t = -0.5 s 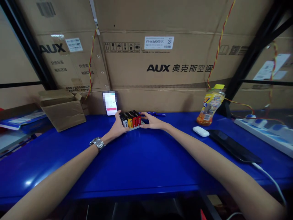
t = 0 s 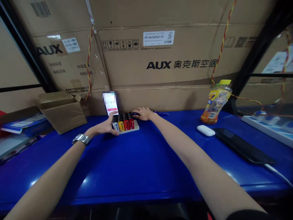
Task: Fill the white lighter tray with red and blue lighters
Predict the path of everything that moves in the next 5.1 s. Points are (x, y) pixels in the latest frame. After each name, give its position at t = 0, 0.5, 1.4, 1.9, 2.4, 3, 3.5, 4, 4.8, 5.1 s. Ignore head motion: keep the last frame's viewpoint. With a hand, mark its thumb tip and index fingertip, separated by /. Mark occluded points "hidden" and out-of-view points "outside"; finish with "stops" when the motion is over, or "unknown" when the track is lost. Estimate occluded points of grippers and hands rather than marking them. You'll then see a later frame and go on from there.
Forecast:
white lighter tray: (126, 126) (124, 125) (125, 125) (126, 123) (135, 121) (145, 118) stops
red lighter: (131, 125) (129, 123) (130, 123) (132, 121) (141, 119) (151, 117) stops
blue lighter: hidden hidden hidden hidden hidden hidden (155, 129) (158, 128) (160, 123) (164, 123)
blue lighter: hidden hidden hidden hidden (147, 125) (132, 133) (135, 133) (133, 128) (124, 127) (127, 127)
blue lighter: hidden hidden hidden (144, 127) (148, 134) (132, 145) (134, 144) stops
right hand: (134, 115)/(133, 112) (143, 117)/(142, 113) (148, 121)/(143, 118) (148, 128)/(144, 119) (153, 134)/(147, 128) (138, 147)/(132, 138) (158, 133)/(149, 130) (156, 131)/(156, 129) (155, 116)/(157, 124) (161, 114)/(162, 124)

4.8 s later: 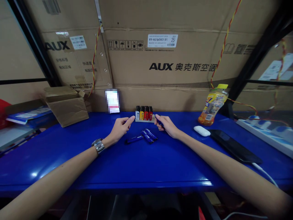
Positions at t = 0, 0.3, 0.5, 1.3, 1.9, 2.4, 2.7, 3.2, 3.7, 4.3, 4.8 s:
blue lighter: (159, 122) (163, 121) (162, 121) (160, 111) (154, 111) stops
blue lighter: (126, 123) (129, 123) (129, 122) (129, 123) (130, 122) (134, 118) (160, 106) (154, 111) stops
blue lighter: (134, 139) (134, 139) (134, 139) (134, 139) (134, 139) (134, 139) (135, 137) (133, 128) (129, 124) (127, 123) (125, 123)
blue lighter: (152, 134) (152, 134) (152, 134) (152, 134) (152, 134) (152, 134) (152, 134) (152, 134) (151, 132) (150, 124) (156, 114)
left hand: (134, 117)/(128, 127) (137, 124)/(129, 128) (136, 125)/(130, 128) (135, 126)/(130, 127) (135, 126)/(132, 127) (137, 127)/(134, 122) (139, 137)/(134, 135) (137, 131)/(134, 128) (134, 126)/(134, 125) (133, 121)/(132, 124) (134, 120)/(126, 128)
right hand: (155, 115)/(156, 122) (160, 113)/(161, 123) (162, 114)/(162, 123) (158, 107)/(158, 110) (155, 105)/(156, 105) (139, 112)/(139, 111) (161, 100)/(160, 99) (155, 110)/(154, 107) (148, 131)/(153, 131) (152, 126)/(154, 125) (157, 113)/(160, 113)

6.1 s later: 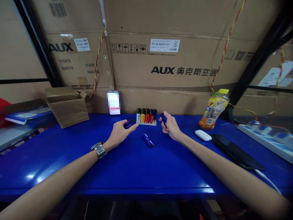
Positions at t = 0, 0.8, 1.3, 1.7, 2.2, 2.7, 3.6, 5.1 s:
blue lighter: (128, 124) (130, 125) (135, 130) (158, 115) (156, 117) stops
blue lighter: (164, 119) (156, 115) stops
blue lighter: (148, 141) (148, 141) (148, 141) (149, 141) (144, 137) (134, 122) (129, 123) (156, 119)
left hand: (137, 125)/(127, 129) (139, 127)/(130, 129) (140, 135)/(139, 125) (144, 137)/(150, 130) (142, 137)/(144, 135) (136, 124)/(136, 125) (135, 126)/(130, 128) (136, 123)/(135, 116)
right hand: (164, 111)/(162, 119) (157, 115)/(157, 110) (138, 125)/(138, 124) (162, 110)/(162, 111) (158, 116)/(158, 112) (157, 119)/(157, 116) (154, 121)/(155, 121) (162, 120)/(160, 120)

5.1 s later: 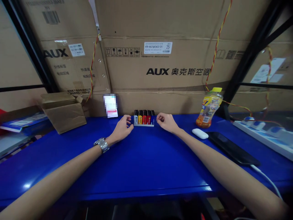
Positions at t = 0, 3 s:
left hand: (133, 125)/(132, 118) (145, 119)/(147, 120)
right hand: (159, 120)/(157, 121) (148, 117)/(145, 116)

